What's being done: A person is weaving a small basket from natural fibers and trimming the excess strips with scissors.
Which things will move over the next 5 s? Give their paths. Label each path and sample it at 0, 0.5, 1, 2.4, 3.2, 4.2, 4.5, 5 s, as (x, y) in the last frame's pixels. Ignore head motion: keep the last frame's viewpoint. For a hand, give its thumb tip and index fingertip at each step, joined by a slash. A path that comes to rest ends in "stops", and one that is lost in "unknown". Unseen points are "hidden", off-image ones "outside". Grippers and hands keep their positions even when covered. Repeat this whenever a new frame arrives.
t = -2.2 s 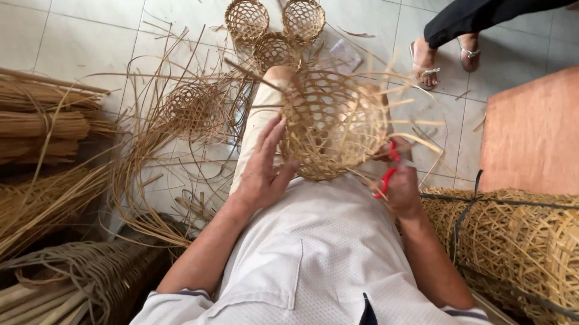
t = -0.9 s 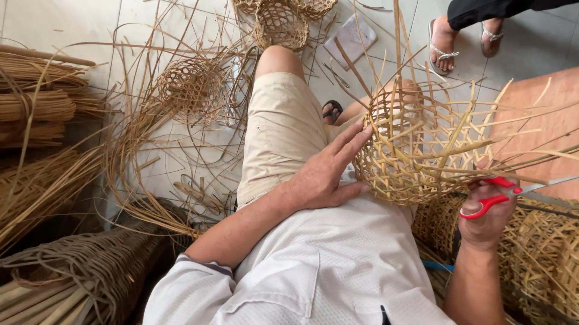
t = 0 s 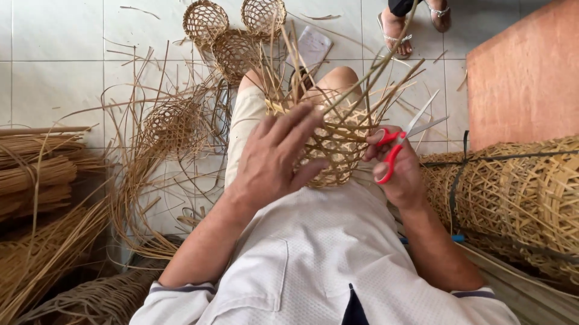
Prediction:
unfinished woven basket with protruding strips: (326, 140) (332, 133) (328, 131) (316, 131) (309, 129) (314, 132) stops
red-handled scissors: (401, 138) (393, 142) (374, 138) (353, 134) (365, 131) (361, 133) (364, 134) (366, 131)
left hand: (330, 162)/(323, 115) (330, 147)/(321, 107) (328, 134)/(319, 120) (337, 144)/(320, 124) (335, 139)/(326, 107) (334, 146)/(330, 120) stops
right hand: (380, 169)/(372, 137) (367, 179)/(363, 139) (353, 173)/(349, 142) (363, 163)/(381, 154) (378, 156)/(394, 150) (374, 163)/(406, 150) (376, 162)/(402, 154) (380, 159)/(405, 153)

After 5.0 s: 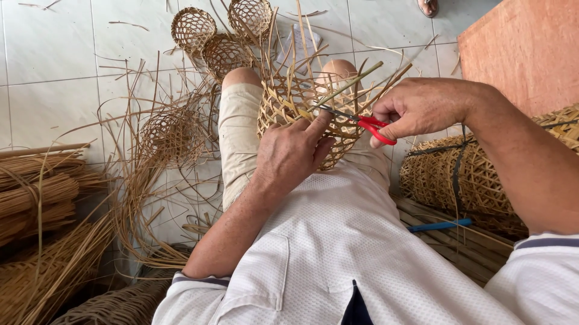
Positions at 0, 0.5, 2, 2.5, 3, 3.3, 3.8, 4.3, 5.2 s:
red-handled scissors: (359, 120) (353, 121) (388, 102) (457, 121) (353, 120) (349, 142) (347, 136) (346, 130) (335, 101)
left hand: (329, 138)/(324, 113) (330, 140)/(324, 116) (325, 139)/(317, 106) (324, 137)/(315, 98) (305, 132)/(294, 92) (314, 136)/(296, 125) (308, 141)/(313, 115) (312, 127)/(302, 122) (313, 120)/(310, 126)
right hand: (376, 146)/(401, 139) (369, 151)/(399, 139) (370, 121)/(384, 99) (423, 151)/(437, 111) (341, 163)/(346, 131) (332, 176)/(351, 143) (334, 171)/(348, 139) (335, 163)/(349, 137) (339, 143)/(319, 123)

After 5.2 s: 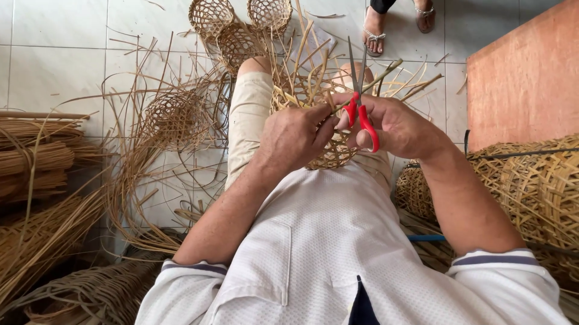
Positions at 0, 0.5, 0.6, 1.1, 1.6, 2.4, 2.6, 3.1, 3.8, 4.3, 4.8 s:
red-handled scissors: (356, 101) (384, 141) (382, 133) (362, 126) (363, 126) (364, 128) (380, 124) (366, 98) (385, 112) (372, 92) (377, 137)
left hand: (332, 118)/(326, 124) (333, 122)/(330, 122) (333, 122)/(332, 120) (336, 124)/(328, 131) (337, 127)/(332, 131) (335, 129)/(331, 131) (331, 123)/(323, 121) (313, 143)/(319, 116) (328, 122)/(320, 108) (330, 130)/(325, 112) (332, 125)/(322, 116)
right hand: (357, 143)/(336, 122) (395, 174)/(414, 163) (393, 166)/(416, 158) (375, 154)/(402, 146) (381, 154)/(404, 148) (384, 149)/(406, 149) (377, 147)/(393, 139) (348, 135)/(357, 118) (362, 137)/(370, 110) (350, 134)/(349, 109) (386, 170)/(408, 158)

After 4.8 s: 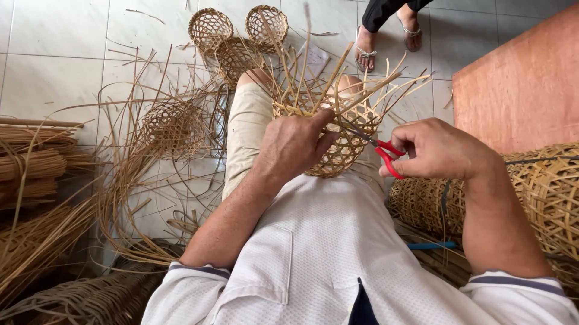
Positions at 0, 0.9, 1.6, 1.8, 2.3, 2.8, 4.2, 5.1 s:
red-handled scissors: (376, 144) (364, 129) (366, 128) (366, 131) (367, 130) (361, 131) (358, 135) (370, 146)
left hand: (333, 132)/(324, 123) (339, 138)/(330, 127) (341, 140)/(334, 126) (341, 140)/(333, 128) (343, 142)/(337, 126) (340, 144)/(337, 126) (341, 147)/(333, 134) (339, 152)/(340, 127)
right hand: (385, 177)/(406, 166) (378, 158)/(402, 148) (383, 156)/(406, 145) (381, 159)/(404, 149) (384, 156)/(407, 147) (373, 155)/(387, 145) (367, 159)/(388, 144) (380, 167)/(399, 155)

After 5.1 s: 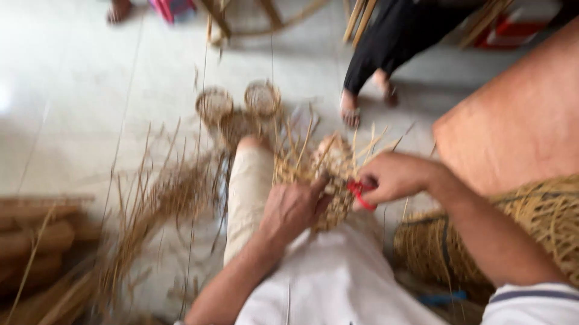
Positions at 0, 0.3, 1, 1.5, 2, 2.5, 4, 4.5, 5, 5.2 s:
red-handled scissors: (353, 188) (345, 184) (353, 185) (350, 181) (352, 181) (349, 191) (349, 181) (351, 176) (370, 179) (363, 179)
left hand: (326, 196)/(323, 173) (327, 195)/(320, 187) (326, 198)/(326, 181) (326, 195)/(324, 179) (328, 192)/(325, 171) (325, 188)/(323, 165) (327, 183)/(320, 165) (331, 185)/(321, 173) stops
right hand: (364, 206)/(380, 194) (361, 207)/(380, 191) (367, 203)/(378, 192) (366, 208)/(385, 192) (370, 208)/(386, 196) (343, 218)/(346, 187) (356, 209)/(376, 191) (366, 205)/(392, 186) (386, 208)/(398, 197) (379, 205)/(397, 193)

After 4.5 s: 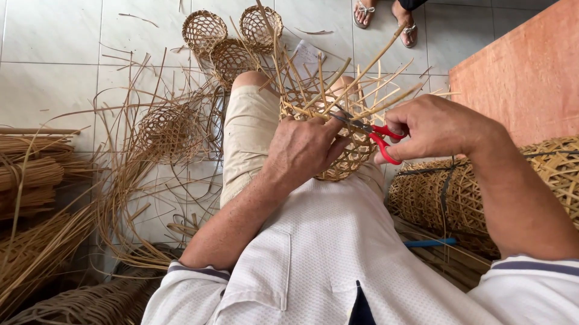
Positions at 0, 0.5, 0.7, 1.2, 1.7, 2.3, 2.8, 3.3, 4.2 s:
red-handled scissors: (370, 129) (390, 134) (382, 133) (371, 128) (372, 129) (401, 111) (400, 107) (407, 105) (395, 141)
left hand: (346, 138)/(337, 124) (347, 137)/(337, 122) (349, 138)/(339, 123) (352, 141)/(339, 129) (351, 142)/(339, 128) (338, 140)/(326, 104) (342, 136)/(334, 114) (343, 132)/(324, 123) (350, 136)/(338, 123)
right hand: (383, 162)/(416, 142) (403, 166)/(419, 155) (395, 162)/(419, 151) (385, 159)/(417, 142) (392, 153)/(416, 145) (384, 154)/(382, 131) (399, 144)/(380, 128) (383, 137)/(388, 105) (410, 171)/(424, 158)

